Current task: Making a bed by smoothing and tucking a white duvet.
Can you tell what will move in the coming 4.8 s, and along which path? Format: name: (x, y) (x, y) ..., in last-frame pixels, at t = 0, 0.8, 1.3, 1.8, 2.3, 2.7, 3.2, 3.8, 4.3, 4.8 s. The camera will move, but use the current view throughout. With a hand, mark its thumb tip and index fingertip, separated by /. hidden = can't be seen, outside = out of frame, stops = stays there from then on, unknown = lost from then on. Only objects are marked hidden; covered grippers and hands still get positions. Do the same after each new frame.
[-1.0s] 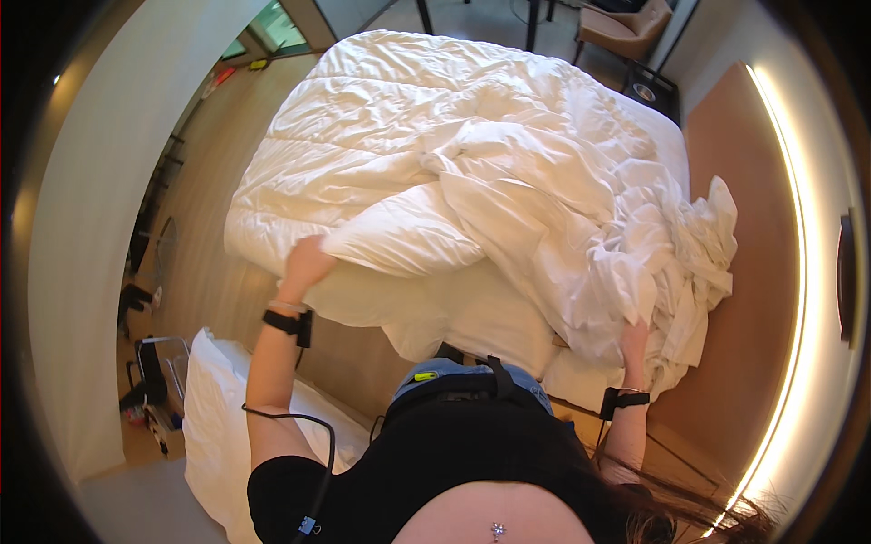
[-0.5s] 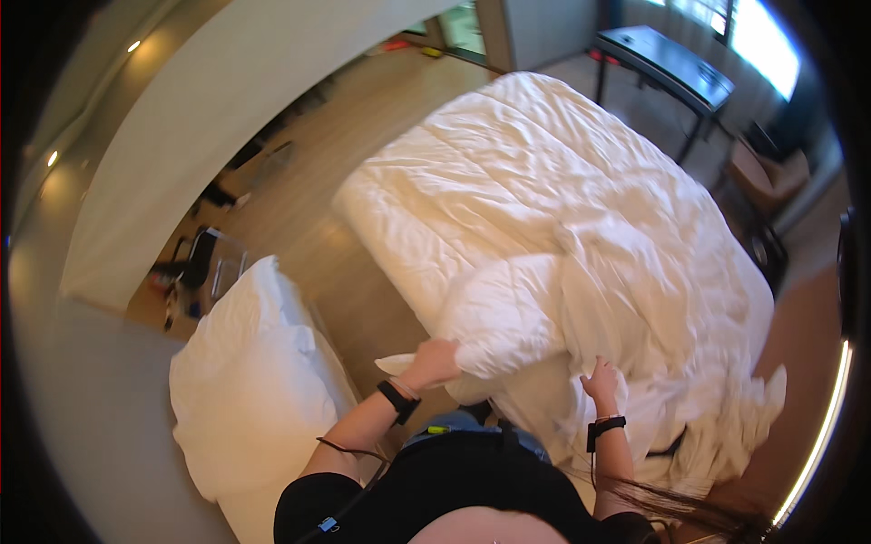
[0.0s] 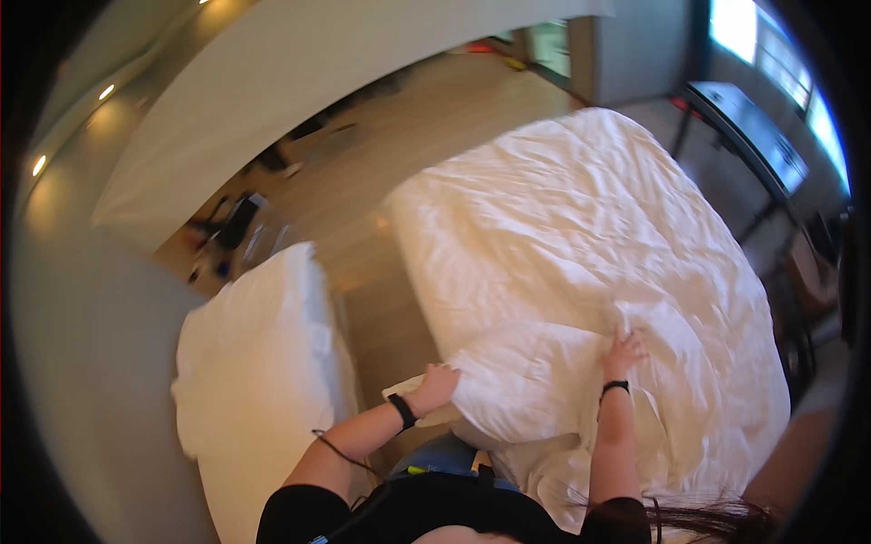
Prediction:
white quilted duvet: (524, 265) (605, 270) (623, 272) (600, 269) (567, 243) (564, 237) (564, 237) (564, 237) (552, 250) (535, 265)
white duvet cover sheet: (660, 388) (701, 460) (687, 473) (685, 466) (683, 450) (710, 388) (681, 422) (666, 430) (661, 437) (649, 425)
left hand: (450, 393)/(455, 383) (627, 441)/(657, 401) (648, 359)/(650, 355) (550, 205)/(549, 208) (531, 272)/(520, 243) (525, 305)/(535, 275) (497, 321)/(505, 289) (436, 330)/(450, 297) (429, 336)/(424, 327) (420, 380)/(421, 372)
right hand: (605, 357)/(619, 325) (707, 503)/(725, 512) (681, 511)/(693, 524) (703, 504)/(717, 518) (659, 403)/(684, 393) (787, 337)/(810, 343) (601, 400)/(621, 397) (538, 484)/(543, 481) (551, 471)/(556, 471) (560, 457)/(575, 470)

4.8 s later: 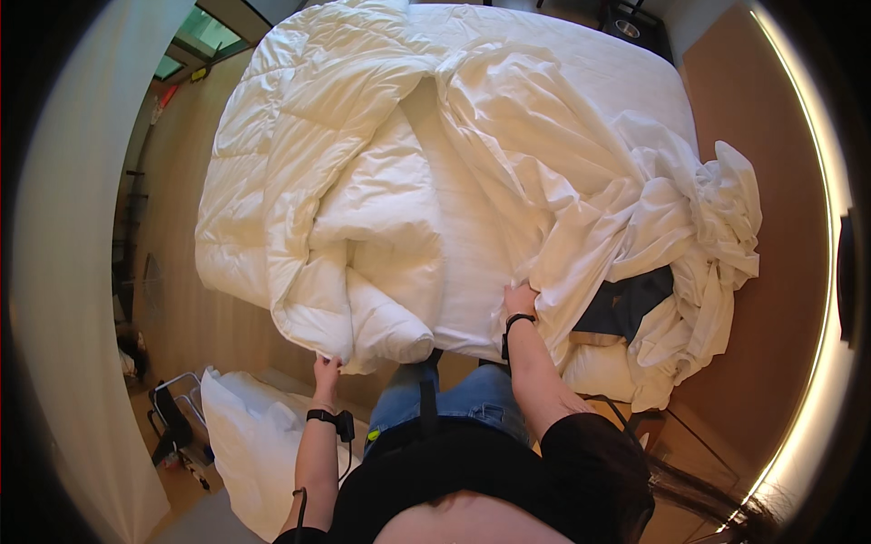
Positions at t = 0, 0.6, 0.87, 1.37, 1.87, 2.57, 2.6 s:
white quilted duvet: (313, 184) (306, 182) (310, 183) (315, 190) (334, 176) (322, 169) (320, 169)
white duvet cover sheet: (551, 184) (557, 183) (558, 194) (564, 202) (574, 205) (569, 216) (570, 221)
left hand: (342, 357)/(337, 350) (356, 303)/(359, 300) (381, 252)/(383, 246) (434, 190)/(426, 168) (462, 342)/(461, 325) (505, 315)/(528, 319) (498, 312)/(524, 318)
right hand: (510, 284)/(535, 278) (568, 298)/(561, 294) (582, 313)/(601, 312) (650, 331)/(655, 330) (617, 328)/(617, 325) (496, 358)/(534, 337) (492, 356)/(530, 340)

